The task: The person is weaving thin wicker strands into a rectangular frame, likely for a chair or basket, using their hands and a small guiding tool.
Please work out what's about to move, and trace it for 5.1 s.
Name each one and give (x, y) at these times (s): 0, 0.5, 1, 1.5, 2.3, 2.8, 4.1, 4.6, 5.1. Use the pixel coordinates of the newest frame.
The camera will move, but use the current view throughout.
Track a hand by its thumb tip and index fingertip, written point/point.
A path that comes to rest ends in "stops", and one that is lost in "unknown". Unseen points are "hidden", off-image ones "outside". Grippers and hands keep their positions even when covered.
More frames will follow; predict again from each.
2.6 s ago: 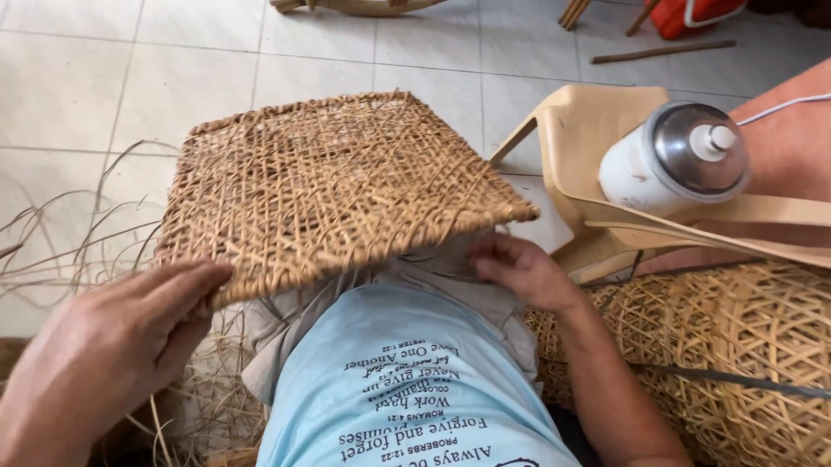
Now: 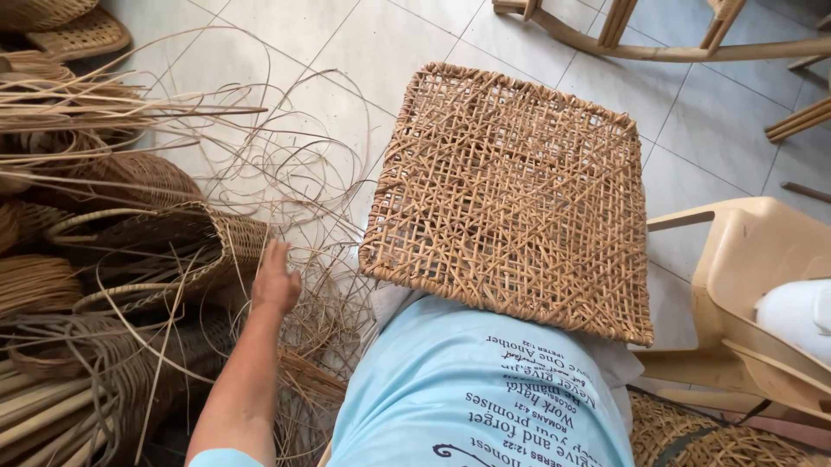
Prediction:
thin curved wicker strand: hidden hidden (342, 255) (290, 102) (415, 270) hidden hidden hidden hidden
long pale wicker strand: (149, 350) (149, 350) (149, 350) (149, 350) (149, 350) (149, 350) (149, 350) (117, 285) (132, 263)
left hand: (295, 276)/(289, 245) (316, 288)/(313, 292) (335, 257)/(332, 255) (202, 86)/(182, 66) (403, 169)/(386, 179) unknown

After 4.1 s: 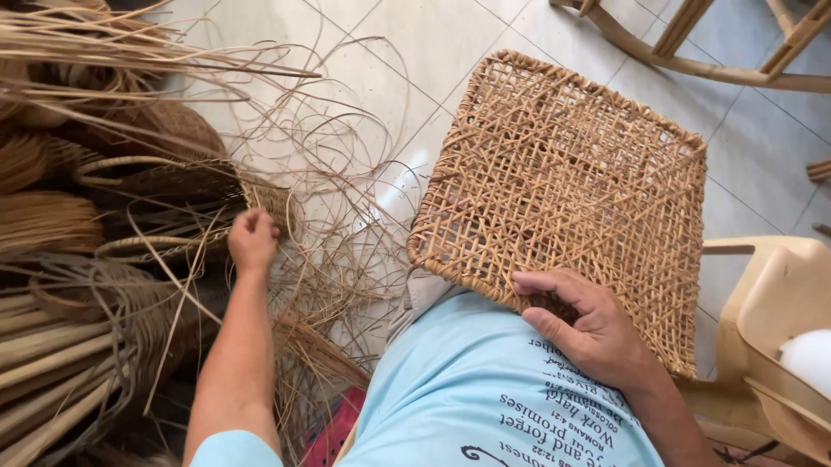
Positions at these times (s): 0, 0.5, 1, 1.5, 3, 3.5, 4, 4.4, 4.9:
square woven wicker frame: (569, 205) (569, 208) (572, 206) (605, 212) stops
long pale wicker strand: (179, 285) (145, 235) (162, 214) hidden hidden outside (579, 353) (598, 360) (611, 352)
left hand: (271, 221)/(270, 213) (187, 253)/(163, 240) (186, 239)/(173, 222) (397, 300)/(398, 294) unknown
right hand: (530, 320)/(516, 279) (525, 318)/(510, 278) (524, 319)/(510, 278) (503, 343)/(492, 283) outside outside (581, 388)/(568, 380) (606, 392)/(611, 341) (596, 374)/(594, 361)

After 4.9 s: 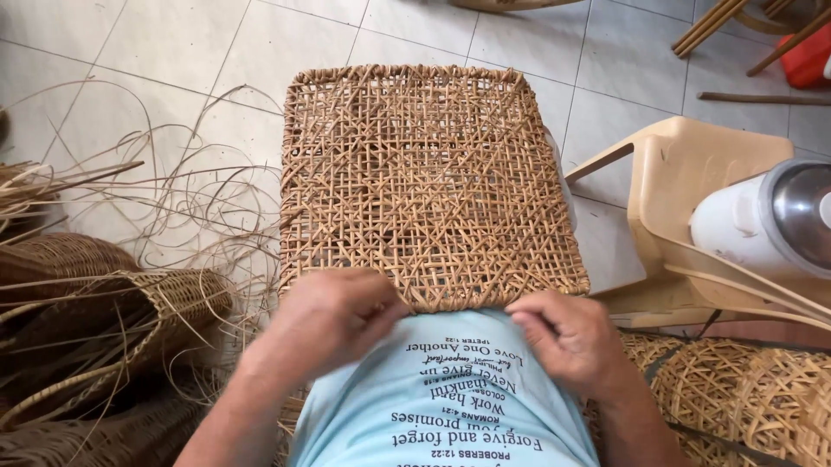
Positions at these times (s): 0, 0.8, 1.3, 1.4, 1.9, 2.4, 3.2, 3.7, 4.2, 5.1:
square woven wicker frame: (422, 185) (415, 172) (407, 160) (408, 159) stops
long pale wicker strand: (480, 313) (604, 187) (543, 227) (528, 237) (443, 293) (446, 336) (451, 336) (450, 328) (459, 334) (439, 320)
left hand: (400, 304)/(388, 313) (305, 198)/(307, 195) (346, 206)/(322, 220) (346, 211)/(315, 221) (384, 325)/(374, 261) (453, 377)/(448, 328) (442, 366)/(440, 345) (448, 363)/(447, 330) (445, 365)/(456, 336) (419, 326)/(425, 315)
right hand: (517, 325)/(510, 314) (610, 147)/(607, 161) (555, 152)/(549, 163) (523, 188)/(520, 197) (471, 289)/(456, 282) (459, 329)/(452, 322) (441, 350)/(458, 341) (443, 342)/(453, 335) (444, 345)/(464, 341) (448, 331)/(450, 325)

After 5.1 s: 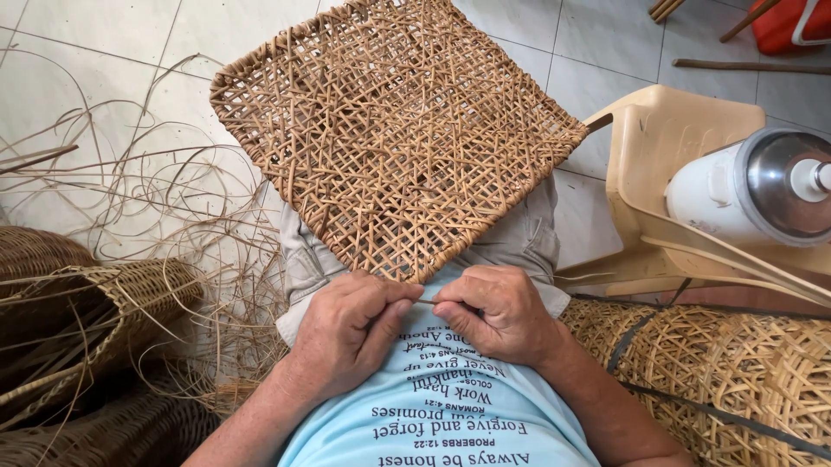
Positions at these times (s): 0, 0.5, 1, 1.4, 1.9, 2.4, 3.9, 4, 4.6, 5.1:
square woven wicker frame: (396, 132) (396, 132) (396, 132) (396, 132) (402, 143) (399, 36) (373, 173) (373, 173) (371, 161) (392, 146)
long pale wicker strand: (428, 301) (442, 281) (499, 268) (500, 238) (511, 227) (524, 214) (510, 188) (513, 172) hidden hidden
left hand: (408, 309)/(413, 296) (316, 215)/(327, 213) (305, 220)/(322, 222) (314, 159)/(303, 135) (295, 31)/(271, 53) outside (215, 72)/(168, 29) (208, 116)/(161, 79) (252, 185)/(234, 146) (257, 174)/(244, 125)
right hand: (437, 312)/(439, 306) (457, 284)/(451, 294) (511, 275)/(507, 277) (501, 254)/(497, 241) (486, 228)/(484, 197) (532, 157)/(532, 119) (553, 230)/(537, 197) (549, 220)/(546, 186) (530, 212)/(536, 203) (540, 241)/(552, 210)

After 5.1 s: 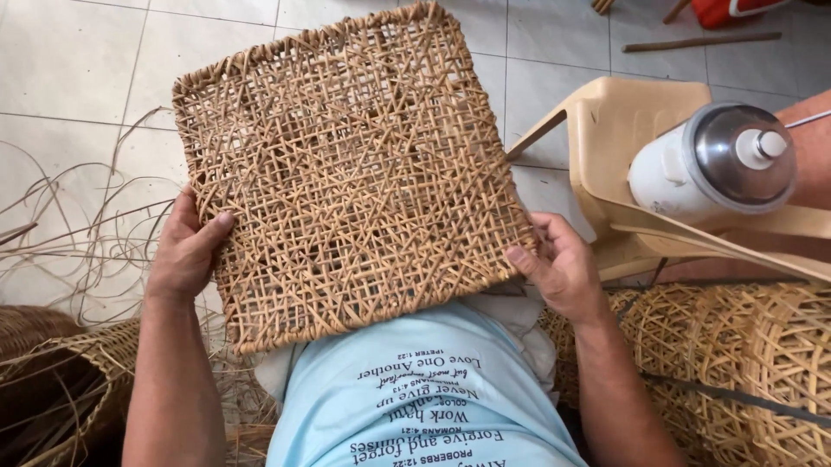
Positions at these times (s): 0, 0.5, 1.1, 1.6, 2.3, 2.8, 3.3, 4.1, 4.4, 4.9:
long pale wicker strand: hidden (465, 289) (445, 310) (117, 97) (482, 279) (526, 252) (470, 306) (520, 316) (535, 303) (556, 315)
left hand: (226, 221)/(209, 176) (337, 286)/(312, 201) (341, 287)/(363, 271) (54, 103)/(61, 100) (279, 188)/(285, 191) (354, 292)/(373, 214) (398, 278)/(411, 283) (458, 305)/(464, 300) (437, 311)/(466, 296) (438, 331)/(466, 315)
right hand: (507, 250)/(517, 216) (502, 303)/(483, 286) (492, 332)/(478, 327) (662, 289)/(646, 273) (502, 285)/(496, 283) (540, 262)/(539, 265) (534, 347)/(516, 335) (494, 325)/(481, 309) (502, 312)/(493, 297) (505, 326)/(498, 309)

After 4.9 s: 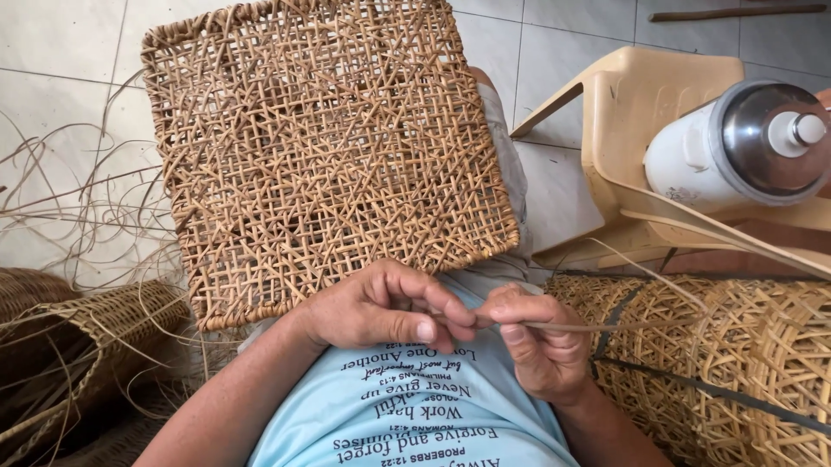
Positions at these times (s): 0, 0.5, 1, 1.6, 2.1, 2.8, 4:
long pale wicker strand: (558, 326) (636, 294) (595, 382) (653, 301) (635, 293) (609, 272) (640, 212)
left hand: (430, 334)/(461, 318) (428, 283)/(429, 256) (425, 284)/(423, 266) (428, 282)/(425, 266) (462, 262)/(462, 230) (454, 224)/(470, 229) (439, 260)/(441, 251)
right hand: (502, 332)/(496, 314) (558, 257)/(542, 246) (534, 247)/(521, 240) (552, 226)/(528, 225) (528, 246)/(499, 242) (533, 243)/(511, 240) (533, 208)/(515, 218)

